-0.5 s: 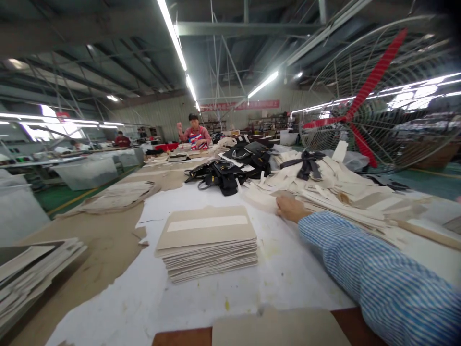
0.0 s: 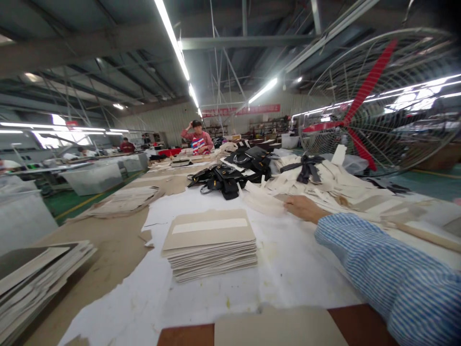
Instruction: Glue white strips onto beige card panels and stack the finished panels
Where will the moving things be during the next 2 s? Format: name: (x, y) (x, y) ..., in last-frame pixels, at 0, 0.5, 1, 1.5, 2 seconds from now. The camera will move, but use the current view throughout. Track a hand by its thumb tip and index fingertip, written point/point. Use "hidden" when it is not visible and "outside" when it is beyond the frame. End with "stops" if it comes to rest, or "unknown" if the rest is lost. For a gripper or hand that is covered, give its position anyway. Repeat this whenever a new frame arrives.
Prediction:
long white strip: (272, 202) outside outside outside outside
right hand: (279, 206)/(283, 204) outside outside outside outside

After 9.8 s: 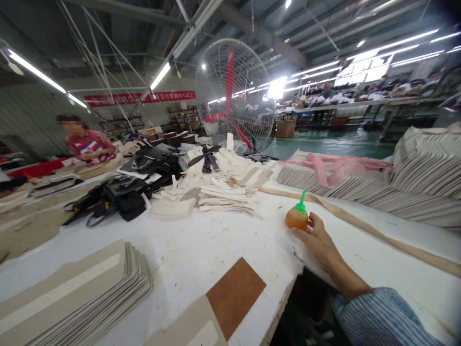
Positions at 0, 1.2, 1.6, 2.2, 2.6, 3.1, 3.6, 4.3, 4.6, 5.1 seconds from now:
amber glue bottle with green nozzle: hidden hidden outside outside outside outside outside (147, 328) (159, 319) (184, 299)

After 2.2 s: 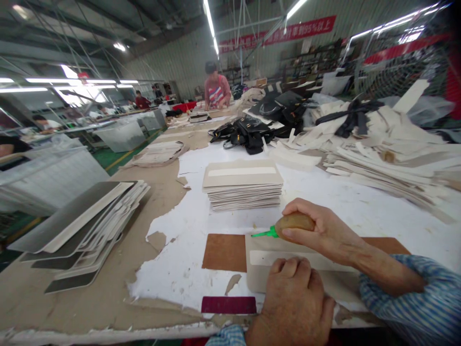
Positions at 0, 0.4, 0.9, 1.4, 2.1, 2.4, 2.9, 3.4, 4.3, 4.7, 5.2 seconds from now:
amber glue bottle with green nozzle: (293, 226) (284, 222) (278, 218) (281, 216) (299, 215) (309, 216) (332, 218) (368, 220) (380, 221) (361, 220) (335, 216)
left hand: (336, 300)/(317, 285) (337, 300)/(317, 287) (336, 301)/(316, 285) (337, 302)/(318, 281) (333, 298)/(318, 280) (330, 298)/(317, 279) (328, 296)/(318, 280) (324, 295)/(318, 278) (325, 296)/(319, 278) (327, 296)/(318, 277) (329, 297)/(318, 278)
right hand: (283, 229)/(285, 221) (277, 226)/(277, 221) (273, 225)/(270, 216) (279, 224)/(274, 216) (295, 223)/(292, 217) (305, 224)/(301, 216) (324, 223)/(321, 216) (355, 223)/(355, 218) (370, 220)/(367, 218) (350, 222)/(348, 216) (327, 221)/(324, 214)

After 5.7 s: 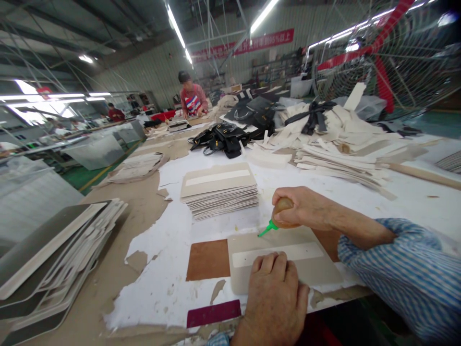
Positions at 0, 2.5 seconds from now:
amber glue bottle with green nozzle: (283, 211) (447, 219)
left hand: (308, 286)/(296, 269) (230, 284)/(228, 263)
right hand: (279, 218)/(277, 211) (367, 258)/(352, 244)

